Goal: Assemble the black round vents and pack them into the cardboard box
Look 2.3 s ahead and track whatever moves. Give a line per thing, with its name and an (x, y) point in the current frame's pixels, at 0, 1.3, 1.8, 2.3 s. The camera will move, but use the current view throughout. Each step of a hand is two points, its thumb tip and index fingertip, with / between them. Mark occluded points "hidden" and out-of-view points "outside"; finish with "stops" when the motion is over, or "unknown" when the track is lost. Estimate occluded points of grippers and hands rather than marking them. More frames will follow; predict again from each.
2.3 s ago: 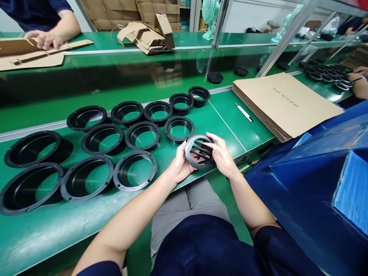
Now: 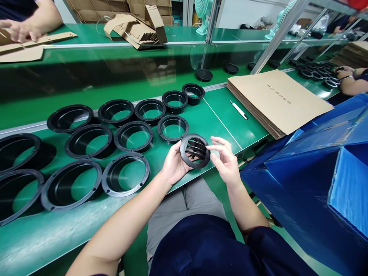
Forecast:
black round louvered vent cover: (195, 151) (193, 153) (188, 152) (183, 124)
left hand: (182, 141)/(198, 143) (180, 142)/(196, 144) (178, 141)/(194, 141) (199, 158)/(203, 158)
right hand: (212, 155)/(206, 148) (203, 151)/(194, 145) (192, 170)/(190, 146) (177, 143)/(181, 112)

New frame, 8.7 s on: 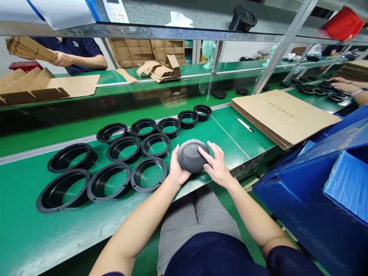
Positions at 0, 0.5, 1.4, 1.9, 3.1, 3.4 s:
black round louvered vent cover: (193, 156) (193, 157) (195, 157) (192, 156) (200, 108) (211, 130)
black flanged vent ring: (202, 113) (202, 113) (202, 113) (202, 113) (202, 116) (211, 137)
left hand: (179, 144)/(194, 142) (181, 146)/(194, 143) (183, 146)/(195, 147) (182, 146)/(194, 145) (193, 152)/(199, 151) (195, 153)/(200, 151)
right hand: (206, 163)/(201, 149) (206, 157)/(197, 150) (210, 156)/(197, 149) (189, 176)/(188, 149) (196, 113)/(202, 104) (206, 139)/(210, 123)

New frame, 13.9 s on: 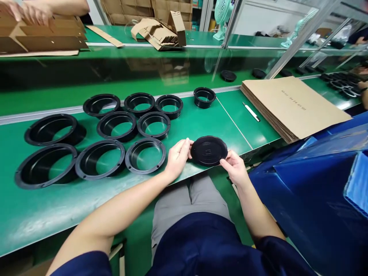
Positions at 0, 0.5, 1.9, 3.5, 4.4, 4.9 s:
black round louvered vent cover: (209, 151) (230, 141) (192, 146) (204, 89) (200, 94) (203, 96)
black round louvered vent cover: (228, 76) (228, 76) (228, 76) (228, 76) (228, 76) (214, 65)
left hand: (189, 140)/(194, 147) (204, 166)/(208, 146) (176, 132)/(191, 131) (178, 134)/(190, 132) (188, 138)/(198, 142) unknown
right hand: (221, 160)/(223, 162) (236, 155)/(238, 157) (207, 148)/(198, 139) (193, 107)/(203, 86) (196, 90)/(199, 86) (218, 75)/(218, 78)

